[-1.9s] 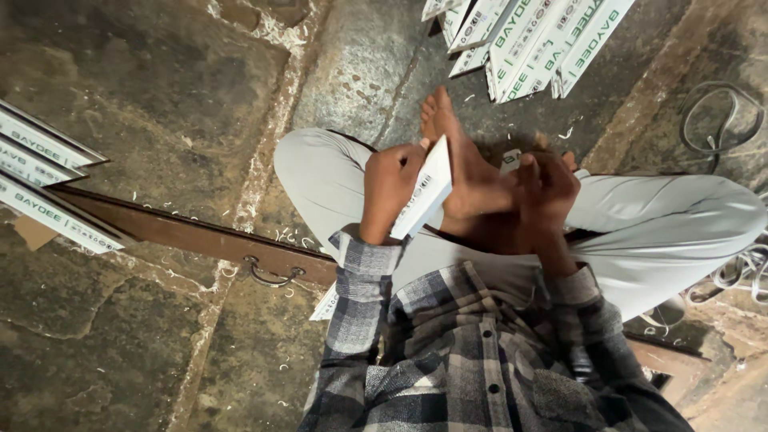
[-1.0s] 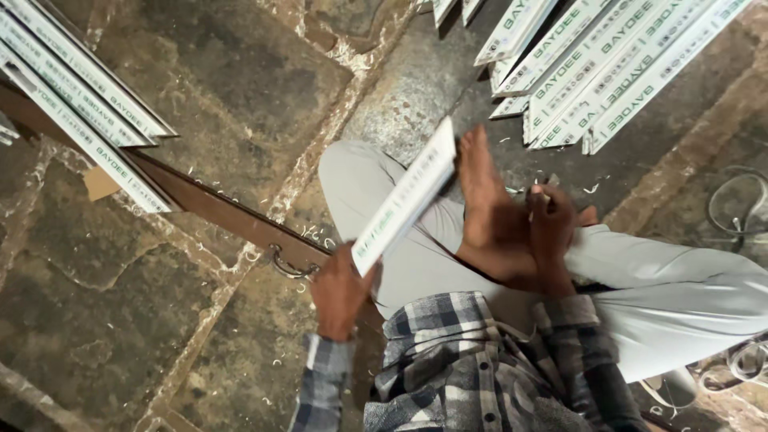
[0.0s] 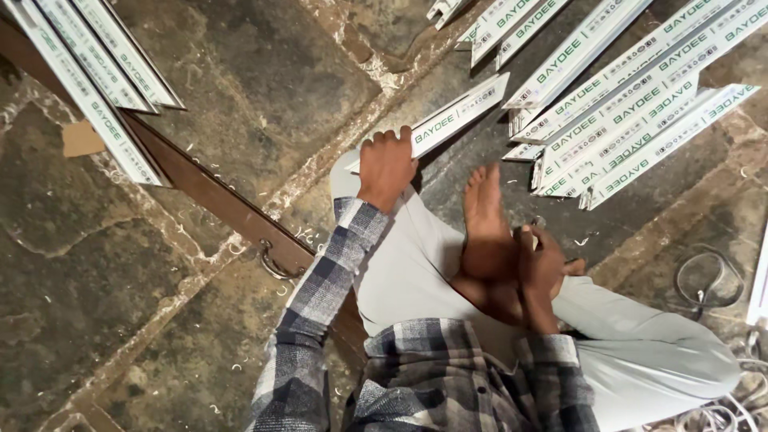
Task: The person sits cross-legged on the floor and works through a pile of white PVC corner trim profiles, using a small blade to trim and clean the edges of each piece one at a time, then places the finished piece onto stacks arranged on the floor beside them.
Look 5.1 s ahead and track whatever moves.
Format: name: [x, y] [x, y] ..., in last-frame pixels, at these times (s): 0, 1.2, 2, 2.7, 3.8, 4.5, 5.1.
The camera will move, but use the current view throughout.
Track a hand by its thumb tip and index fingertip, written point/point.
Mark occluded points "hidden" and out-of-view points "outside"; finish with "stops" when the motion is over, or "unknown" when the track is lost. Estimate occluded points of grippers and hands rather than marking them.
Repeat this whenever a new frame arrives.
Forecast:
small hand blade: [535, 234] [535, 234] [536, 240] [533, 242] [533, 244] [520, 246] [520, 248]
short white mitred PVC profile: [436, 126] [490, 90] [526, 67] [539, 55] [545, 59] [572, 44] [555, 42]
left hand: [413, 157]/[404, 136] [431, 146]/[427, 135] [477, 106]/[479, 98] [484, 103]/[488, 95] [484, 114]/[492, 105] [546, 108]/[529, 79] [501, 103]/[496, 73]
right hand: [526, 229]/[530, 227] [528, 231]/[533, 228] [530, 237]/[535, 235] [529, 237]/[534, 237] [526, 238]/[531, 238] [517, 238]/[525, 236] [514, 240]/[518, 239]

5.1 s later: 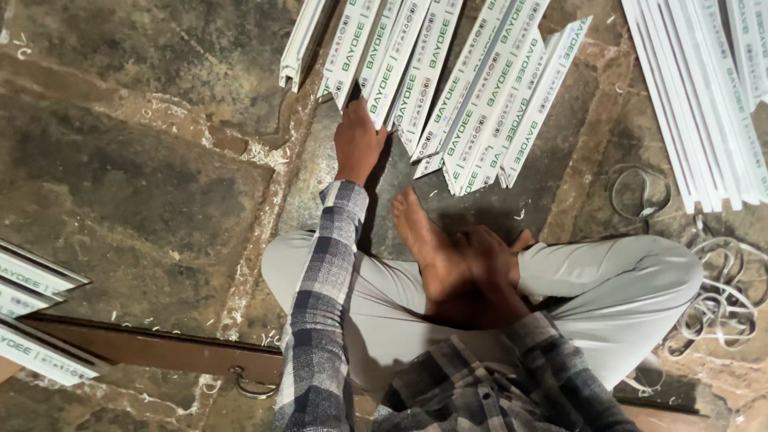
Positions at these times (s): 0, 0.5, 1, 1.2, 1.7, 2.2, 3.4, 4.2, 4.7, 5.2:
small hand blade: [468, 241] [468, 243] [466, 240] [462, 239] [463, 225] [467, 210] [469, 238] [464, 276] [465, 277] [472, 272]
short white mitred PVC profile: [398, 54] [424, 51] [412, 167] stops
long white mitred PVC profile: hidden [480, 47] [480, 47] [496, 22] [499, 18] [437, 94] [347, 312] [391, 353] [391, 350] [399, 347]
left hand: [384, 125]/[364, 103] [385, 130]/[375, 84] [463, 126]/[459, 90] [479, 88]/[474, 51] [482, 102]/[458, 58] [411, 183]/[391, 143] [357, 275]/[327, 245] [461, 280]/[431, 259] [462, 274]/[437, 254] [465, 270]/[455, 255]
right hand: [460, 238]/[462, 234] [462, 238]/[465, 230] [453, 237]/[456, 234] [454, 237]/[455, 232] [457, 225]/[456, 220] [458, 196]/[454, 190] [475, 238]/[476, 217] [459, 278]/[466, 258] [459, 276]/[460, 258] [487, 272]/[482, 259]

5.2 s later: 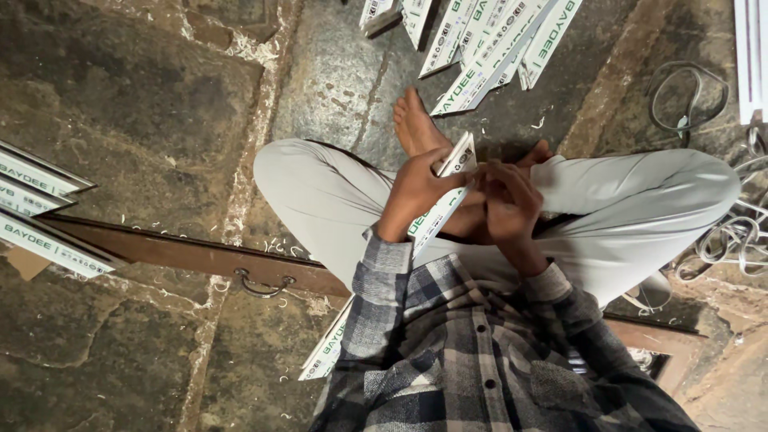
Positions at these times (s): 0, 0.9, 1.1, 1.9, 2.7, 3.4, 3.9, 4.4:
small hand blade: [475, 180] [482, 200] [477, 196] [468, 191] [498, 198] [499, 149] [545, 162] [533, 152]
left hand: [468, 178]/[459, 162] [448, 172]/[454, 162] [459, 163]/[456, 168] [458, 153]/[451, 166] [460, 157]/[454, 165] [460, 157]/[452, 164] [443, 146]/[443, 171] [456, 172]/[443, 162]
right hand: [492, 180]/[487, 166] [471, 185]/[476, 172] [469, 184]/[474, 167] [463, 181]/[468, 168] [489, 187]/[487, 178] [482, 166]/[488, 165] [539, 175]/[537, 177] [517, 169]/[517, 162]

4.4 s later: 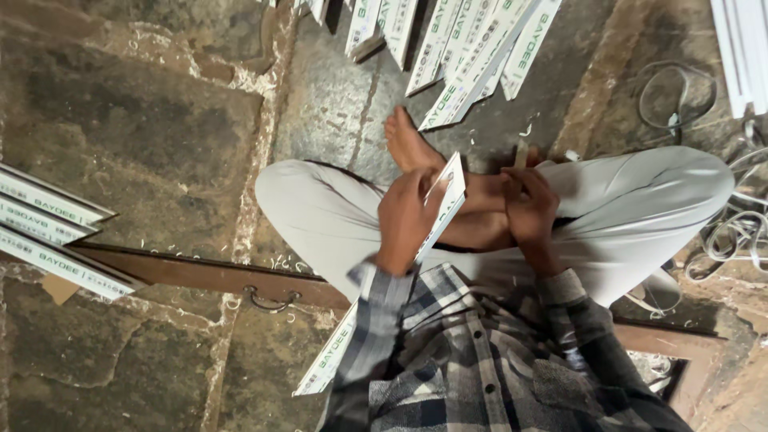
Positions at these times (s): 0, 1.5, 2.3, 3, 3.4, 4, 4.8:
small hand blade: [521, 160] [549, 62] [540, 64] [557, 76] [621, 208] [648, 229] [566, 217]
long white mitred PVC profile: [386, 274] outside outside outside [399, 50] stops
long white mitred PVC profile: [482, 58] [482, 58] [540, 18] [553, 34] [620, 214] [601, 278] [514, 282]
left hand: [443, 184]/[432, 174] [456, 13]/[428, 13] outside [406, 100]/[390, 95] [422, 68]/[402, 74] outside [470, 175]/[449, 111]
right hand: [507, 176]/[507, 170] [488, 91]/[534, 56] [483, 90]/[525, 60] [523, 86]/[556, 54] [593, 228]/[610, 182] [580, 289]/[624, 237] [557, 217]/[565, 199]

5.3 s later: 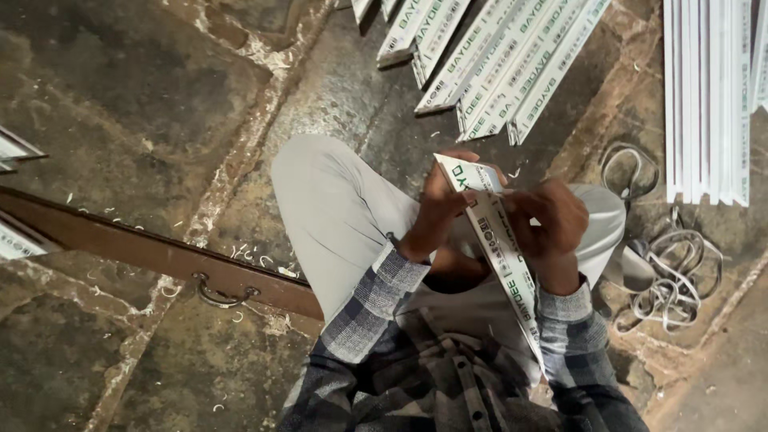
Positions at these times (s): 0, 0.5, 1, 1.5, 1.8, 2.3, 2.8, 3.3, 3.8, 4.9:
small hand blade: [510, 202] [489, 188] [486, 190] [482, 186] [478, 187] [487, 181] [556, 161] [534, 163] [460, 121] [474, 128]
long white mitred PVC profile: [504, 258] [498, 251] [497, 250] [495, 249] [493, 247] [494, 247] [502, 244] [500, 250] stops
left hand: [473, 193]/[470, 159] [471, 189]/[465, 158] [468, 188]/[464, 157] [467, 188]/[464, 156] [462, 186]/[459, 158] [459, 183]/[456, 157] [471, 185]/[465, 151] [449, 161]/[446, 176] [453, 166]/[430, 128] [461, 170]/[439, 125]
right hand: [511, 199]/[513, 197] [502, 196]/[503, 190] [502, 196]/[500, 189] [497, 197]/[497, 187] [491, 197]/[492, 187] [499, 189]/[501, 183] [564, 167]/[565, 169] [534, 184]/[527, 170] [451, 162]/[453, 150] [464, 167]/[468, 144]

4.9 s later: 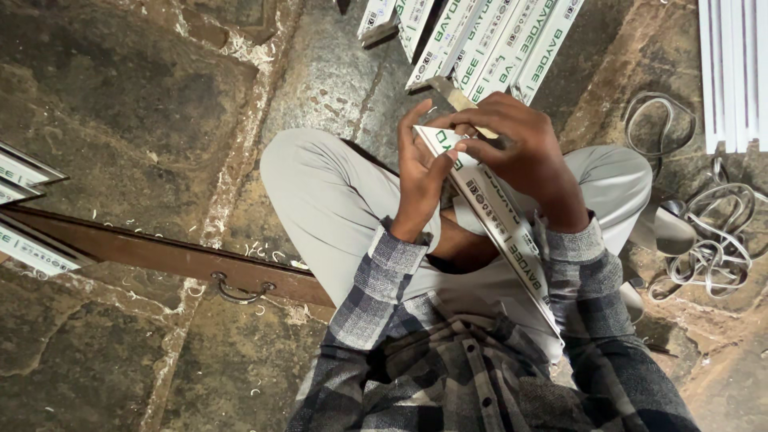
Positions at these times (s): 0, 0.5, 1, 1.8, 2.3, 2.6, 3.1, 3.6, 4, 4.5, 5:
small hand blade: [458, 102] [451, 108] [593, 49] [518, 114] [519, 121] [545, 113] [545, 113] [542, 113] [543, 112] [530, 114] [530, 112]
long white mitred PVC profile: [500, 230] [496, 228] [495, 230] [513, 232] [514, 231] [527, 231] [526, 233] [528, 238] [527, 242] [524, 244] [521, 243]
left hand: [455, 148]/[427, 101] [453, 150]/[428, 103] [452, 156]/[423, 110] [477, 177]/[464, 120] [476, 173]/[460, 112] [496, 167]/[485, 132] [494, 166]/[478, 137] [492, 163]/[478, 135] [489, 163]/[475, 138] [471, 147]/[471, 136] [457, 143]/[450, 132]
right hand: [453, 145]/[453, 121] [457, 136]/[454, 128] [591, 54]/[577, 36] [498, 156]/[507, 127] [484, 178]/[503, 123] [499, 170]/[528, 120] [497, 168]/[528, 117] [495, 168]/[526, 118] [494, 167]/[525, 119] [484, 170]/[514, 120] [480, 172]/[514, 120]

